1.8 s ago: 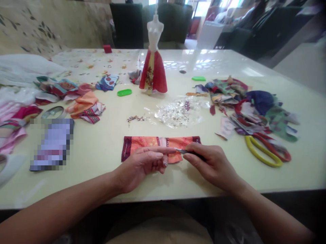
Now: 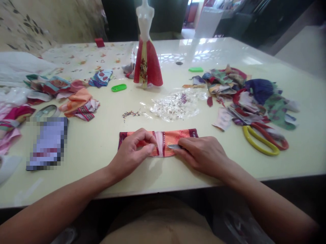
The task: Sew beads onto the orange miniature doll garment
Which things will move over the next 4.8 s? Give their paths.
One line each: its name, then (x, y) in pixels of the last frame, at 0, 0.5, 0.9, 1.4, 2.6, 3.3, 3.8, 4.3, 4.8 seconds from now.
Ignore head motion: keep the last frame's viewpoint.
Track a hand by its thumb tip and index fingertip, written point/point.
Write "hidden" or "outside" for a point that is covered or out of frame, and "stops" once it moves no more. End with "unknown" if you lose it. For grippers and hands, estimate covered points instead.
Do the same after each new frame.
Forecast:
small dark metal thread snips: (176, 147) (173, 146) (171, 146) (172, 146) (192, 154) (161, 128) (155, 128) (157, 130) (157, 133)
left hand: (154, 145)/(155, 148) (155, 147)/(157, 150) (154, 149)/(159, 152) (157, 160)/(165, 162) (147, 141)/(152, 141) (144, 129)/(147, 127) (142, 129)/(146, 127) (144, 129)/(148, 129) (147, 132)/(148, 136)
right hand: (177, 148)/(185, 151) (173, 149)/(182, 149) (172, 148)/(181, 150) (171, 149)/(180, 150) (192, 159)/(200, 159) (160, 133)/(171, 133) (156, 133)/(166, 132) (157, 134)/(166, 133) (156, 137)/(167, 138)

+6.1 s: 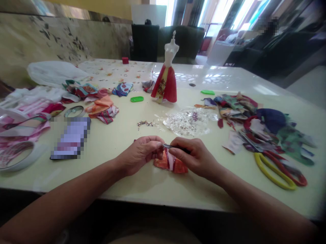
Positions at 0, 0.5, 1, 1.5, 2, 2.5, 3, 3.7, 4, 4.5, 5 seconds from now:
small dark metal thread snips: (172, 147) (175, 141) (175, 145) (173, 144) (172, 144) (172, 145) (178, 144) (173, 163) (173, 162) (174, 150) (173, 147)
left hand: (163, 144)/(165, 148) (159, 140)/(160, 143) (152, 143)/(156, 144) (152, 145)/(156, 145) (155, 149)/(161, 147) (156, 153)/(166, 152) (161, 157)/(173, 154) (160, 144)/(163, 141) (159, 134)/(158, 134) (158, 136)/(155, 131) (156, 130)/(153, 134)
right hand: (169, 150)/(173, 156) (172, 144)/(179, 149) (173, 146)/(182, 148) (172, 147)/(182, 148) (172, 147)/(180, 148) (172, 148)/(180, 148) (176, 147)/(186, 147) (177, 166)/(185, 167) (174, 165)/(183, 163) (173, 154)/(181, 153) (172, 150)/(180, 149)

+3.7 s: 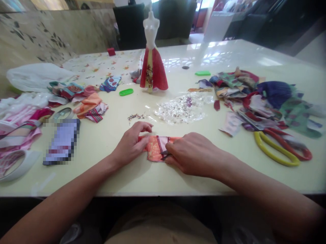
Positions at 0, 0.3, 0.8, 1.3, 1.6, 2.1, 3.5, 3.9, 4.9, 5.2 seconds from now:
small dark metal thread snips: (165, 154) (165, 153) (165, 140) (163, 138) (164, 135) (164, 134) (163, 133) (163, 133) (162, 135) (162, 137)
left hand: (149, 137)/(152, 133) (145, 126)/(146, 126) (145, 128)/(142, 124) (141, 123)/(139, 127) (138, 121)/(137, 127) (137, 120)/(138, 127) (150, 132)/(150, 133) (150, 134)/(150, 131) (151, 135)/(148, 132) (151, 139)/(147, 134)
right hand: (169, 157)/(179, 156) (165, 156)/(175, 152) (163, 145)/(173, 143) (162, 141)/(171, 139) (161, 141)/(171, 137) (161, 140)/(170, 137) (161, 138)/(168, 137) (161, 139)/(168, 139) (161, 139)/(169, 141) (159, 140)/(167, 144)

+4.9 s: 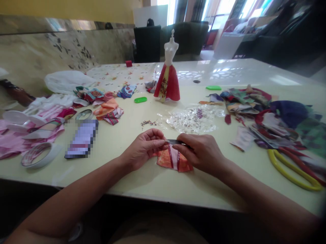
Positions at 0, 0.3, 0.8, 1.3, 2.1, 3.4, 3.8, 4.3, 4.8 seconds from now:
left hand: (166, 141)/(163, 137) (166, 144)/(163, 140) (165, 141)/(167, 140) (168, 142)/(166, 144) (166, 139)/(164, 144) (166, 138)/(163, 145) (167, 140)/(164, 145) stops

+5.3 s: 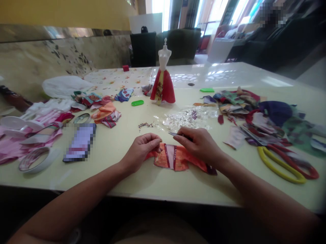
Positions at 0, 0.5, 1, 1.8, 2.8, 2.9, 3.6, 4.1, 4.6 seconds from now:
small dark metal thread snips: (177, 135) (170, 142) (170, 142) (169, 143) (174, 144) stops
left hand: (162, 140)/(161, 143) (162, 140)/(161, 143) (162, 141)/(161, 144) (163, 143)/(162, 146) (154, 137)/(156, 142) (154, 137)/(156, 142) (157, 143)/(160, 147) (163, 149)/(165, 153) (165, 154)/(167, 156)
right hand: (174, 137)/(182, 144) (168, 145)/(176, 148) (168, 145)/(178, 147) (168, 146)/(177, 150) (174, 145)/(184, 148) (174, 146)/(184, 148) (172, 146)/(181, 149) (171, 147)/(179, 149) (175, 148)/(184, 149)

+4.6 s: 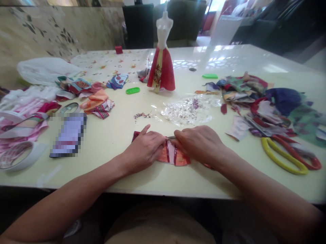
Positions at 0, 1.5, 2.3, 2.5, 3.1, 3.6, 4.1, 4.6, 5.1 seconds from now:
small dark metal thread snips: (172, 138) (177, 130) (219, 96) (288, 121) outside outside outside outside outside
left hand: (163, 147)/(166, 149) (154, 125)/(152, 122) (245, 189)/(232, 181) outside outside outside outside outside outside
right hand: (174, 140)/(184, 142) (176, 136)/(174, 133) (216, 97)/(211, 105) (287, 125)/(272, 136) outside outside outside outside outside

